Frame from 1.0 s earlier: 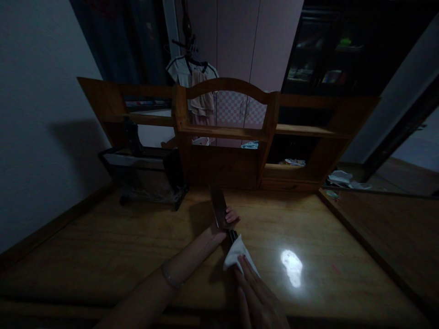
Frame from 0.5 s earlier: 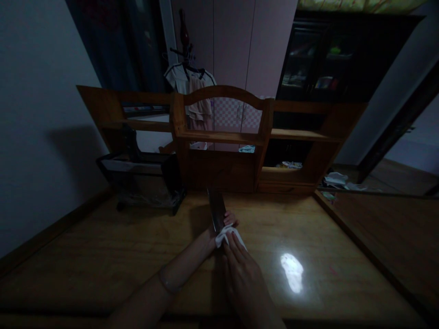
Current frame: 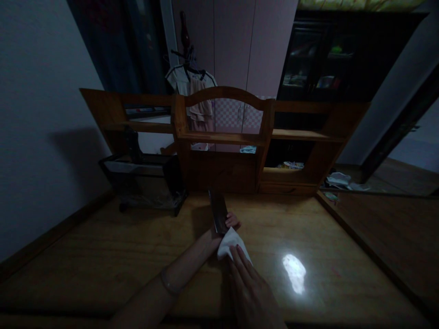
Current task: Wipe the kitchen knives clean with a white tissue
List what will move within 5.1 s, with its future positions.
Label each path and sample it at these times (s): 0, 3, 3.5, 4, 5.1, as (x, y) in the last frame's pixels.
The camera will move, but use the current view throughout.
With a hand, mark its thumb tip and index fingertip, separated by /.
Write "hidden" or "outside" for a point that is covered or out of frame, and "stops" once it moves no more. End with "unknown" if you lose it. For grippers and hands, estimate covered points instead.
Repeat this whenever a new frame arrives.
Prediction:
steel cleaver with black handle: (221, 220) (225, 225) (238, 222) (241, 220) (242, 213)
white tissue: (233, 247) (241, 271) (240, 271) (246, 252) (239, 227)
left hand: (229, 210)/(230, 213) (229, 206)/(235, 206) (236, 207)/(239, 210) (239, 212)/(239, 208) (234, 205)/(240, 208)
right hand: (244, 283)/(228, 257) (249, 304)/(240, 284) (250, 307)/(238, 287) (248, 287)/(238, 264) (238, 250)/(229, 233)

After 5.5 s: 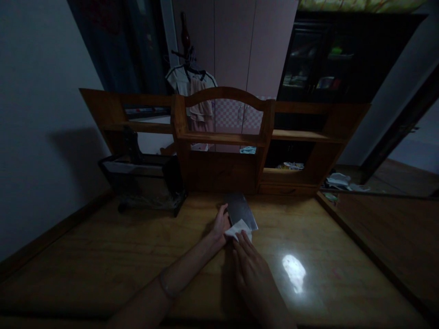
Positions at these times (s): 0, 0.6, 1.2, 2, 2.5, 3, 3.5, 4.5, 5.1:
white tissue: (239, 230) (241, 235) (239, 232) (240, 234) (240, 231) (241, 236) (242, 254) (244, 257) (242, 260)
right hand: (240, 257)/(231, 239) (242, 263)/(233, 245) (239, 260)/(229, 244) (243, 268)/(232, 245) (240, 265)/(230, 245) (251, 275)/(233, 249) (248, 292)/(235, 272) (256, 293)/(238, 275) (250, 297)/(238, 278)

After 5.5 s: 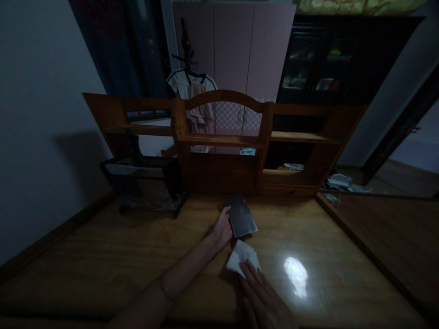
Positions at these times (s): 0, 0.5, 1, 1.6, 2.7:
white tissue: (242, 259) (238, 243) (241, 257) (239, 245) (241, 232)
right hand: (248, 296)/(237, 275) (244, 278)/(232, 256) (244, 291)/(231, 272) (248, 288)/(233, 263) (247, 246)/(238, 245)

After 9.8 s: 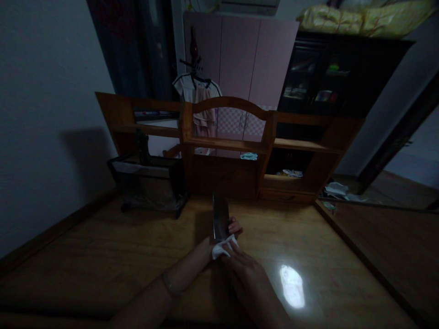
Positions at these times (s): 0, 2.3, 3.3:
steel cleaver with black handle: (221, 227) (235, 231) (250, 232)
white tissue: (224, 248) (242, 242) (235, 254)
left hand: (232, 219)/(228, 225) (234, 210)/(235, 222) (249, 221)/(250, 215)
right hand: (231, 267)/(216, 251) (237, 264)/(233, 247) (240, 259)/(237, 254)

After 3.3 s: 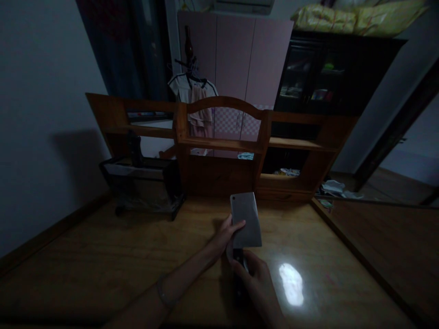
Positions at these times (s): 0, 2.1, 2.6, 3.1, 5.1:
steel cleaver with black handle: (245, 233) (247, 240) (242, 230) (199, 155) (151, 131)
white tissue: (230, 255) (232, 275) (238, 284) (238, 275) (238, 273)
left hand: (244, 221)/(246, 215) (248, 241)/(262, 236) (241, 227)/(250, 225) (200, 148)/(202, 153) (164, 121)/(154, 124)
right hand: (235, 260)/(233, 255) (250, 260)/(247, 257) (249, 262)/(240, 263) stops

